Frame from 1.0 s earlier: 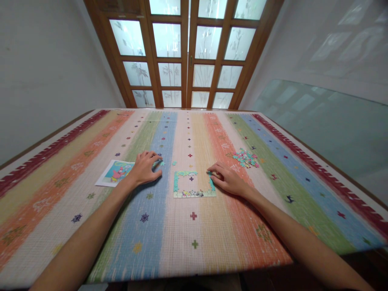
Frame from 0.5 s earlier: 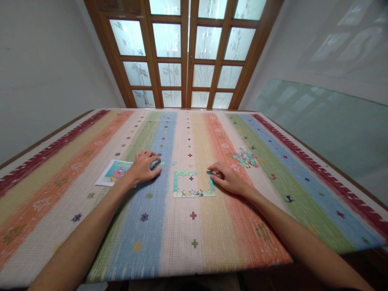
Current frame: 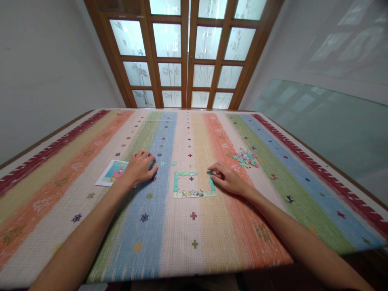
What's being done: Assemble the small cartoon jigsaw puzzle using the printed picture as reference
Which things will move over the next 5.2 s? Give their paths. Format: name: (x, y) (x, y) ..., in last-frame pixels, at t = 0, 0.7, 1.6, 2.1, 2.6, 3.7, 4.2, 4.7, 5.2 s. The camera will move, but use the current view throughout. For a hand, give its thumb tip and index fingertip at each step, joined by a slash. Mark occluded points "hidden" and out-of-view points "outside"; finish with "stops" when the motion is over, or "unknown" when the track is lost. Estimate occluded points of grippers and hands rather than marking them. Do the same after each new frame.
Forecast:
turquoise puzzle piece: (156, 164) (156, 165) (187, 175) (196, 180) (197, 182) (199, 173) stops
left hand: (157, 166)/(155, 163) (156, 166)/(155, 165) (188, 178)/(187, 178) (197, 183)/(194, 181) (197, 184)/(196, 182) (160, 164)/(162, 158) (160, 166)/(161, 163) stops
right hand: (213, 176)/(209, 174) (213, 176)/(209, 174) (204, 182)/(202, 180) (199, 187)/(197, 182) (199, 188)/(195, 183) (202, 175)/(199, 174) (202, 175)/(199, 174) (200, 176)/(198, 176) (200, 177)/(197, 178)

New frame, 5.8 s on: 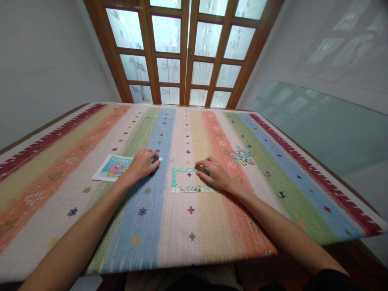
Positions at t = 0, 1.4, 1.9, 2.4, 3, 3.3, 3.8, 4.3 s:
left hand: (158, 161)/(158, 161) (162, 165)/(162, 165) stops
right hand: (198, 173)/(194, 168) (198, 172)/(194, 171) (198, 172)/(195, 168) (197, 173)/(194, 175) stops

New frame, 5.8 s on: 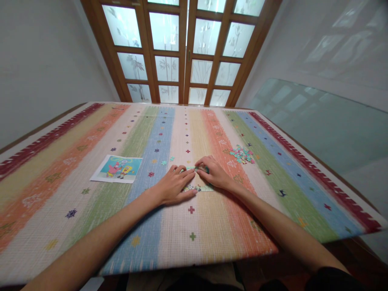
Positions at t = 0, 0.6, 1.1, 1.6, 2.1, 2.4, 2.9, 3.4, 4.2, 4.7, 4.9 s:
turquoise puzzle edge piece: hidden hidden hidden (179, 169) (180, 168) (181, 168) (183, 168) (182, 163) (198, 168) stops
left hand: (197, 193)/(197, 178) (183, 174)/(186, 165) (174, 171)/(176, 169) (175, 172)/(179, 171) (176, 171)/(179, 171) (179, 169)/(179, 168) (180, 168)/(179, 169) (179, 163)/(177, 165) (185, 181)/(184, 180) (182, 179)/(182, 178) (182, 178)/(182, 178)
right hand: (199, 171)/(196, 169) (199, 171)/(197, 170) (184, 177)/(182, 176) (183, 171)/(181, 169) (184, 171)/(182, 169) (183, 171)/(182, 169) (184, 169)/(184, 169) (187, 164)/(184, 164) (197, 167)/(196, 168) stops

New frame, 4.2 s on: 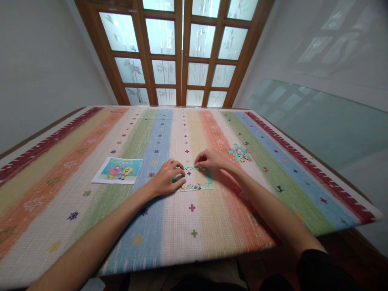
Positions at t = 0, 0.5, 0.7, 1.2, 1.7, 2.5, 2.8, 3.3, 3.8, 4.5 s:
left hand: (185, 180)/(184, 179) (182, 178)/(182, 178) (182, 177)/(182, 178) (182, 177)/(182, 178) (182, 177)/(182, 178) (180, 171)/(181, 171) (180, 170)/(182, 169) (175, 169)/(178, 170) (176, 169)/(178, 170) (179, 172)/(183, 172)
right hand: (197, 166)/(196, 168) (195, 165)/(194, 168) (196, 165)/(194, 166) (196, 169)/(194, 168) (195, 169)/(195, 169) (188, 171)/(186, 168) (187, 170)/(185, 168) (183, 172)/(183, 170) (184, 171)/(182, 170) (187, 169)/(184, 167)

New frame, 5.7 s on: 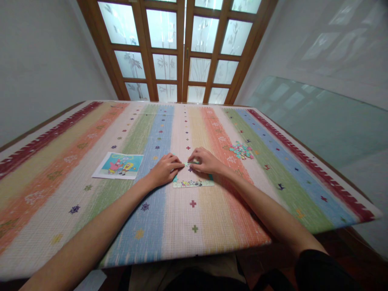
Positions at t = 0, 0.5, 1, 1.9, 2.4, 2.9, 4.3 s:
left hand: (179, 168)/(186, 169) (178, 169)/(185, 169) (179, 169)/(186, 170) (180, 169)/(187, 169) (177, 164)/(183, 162) (179, 167)/(181, 166) (159, 162)/(162, 158)
right hand: (190, 166)/(188, 165) (191, 165)/(190, 166) (192, 166)/(191, 166) (188, 166)/(189, 167) (189, 165)/(187, 165) (188, 167)/(187, 166) (202, 158)/(199, 156)

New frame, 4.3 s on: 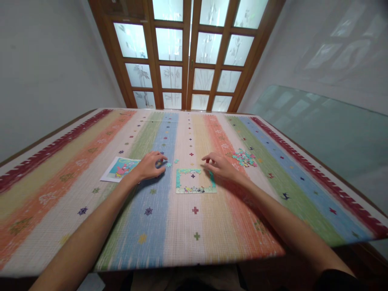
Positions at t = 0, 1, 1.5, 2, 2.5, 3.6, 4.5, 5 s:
turquoise puzzle piece: (169, 165) (192, 172) (194, 174) (204, 170) (204, 171) (203, 172) hidden hidden
turquoise puzzle piece: (176, 161) (176, 161) (176, 161) (176, 161) (177, 161) (176, 161) (190, 167) (197, 171)
left hand: (163, 167)/(166, 163) (188, 172)/(188, 174) (193, 175)/(193, 175) (175, 163)/(177, 161) (174, 164)/(175, 160) (174, 163)/(174, 164) (187, 167)/(186, 168) (195, 173)/(192, 174)
right hand: (205, 164)/(202, 163) (198, 178)/(195, 173) (198, 179)/(195, 175) (206, 172)/(205, 171) (205, 174)/(204, 172) (205, 174)/(201, 175) (201, 176)/(198, 169) (200, 178)/(197, 172)

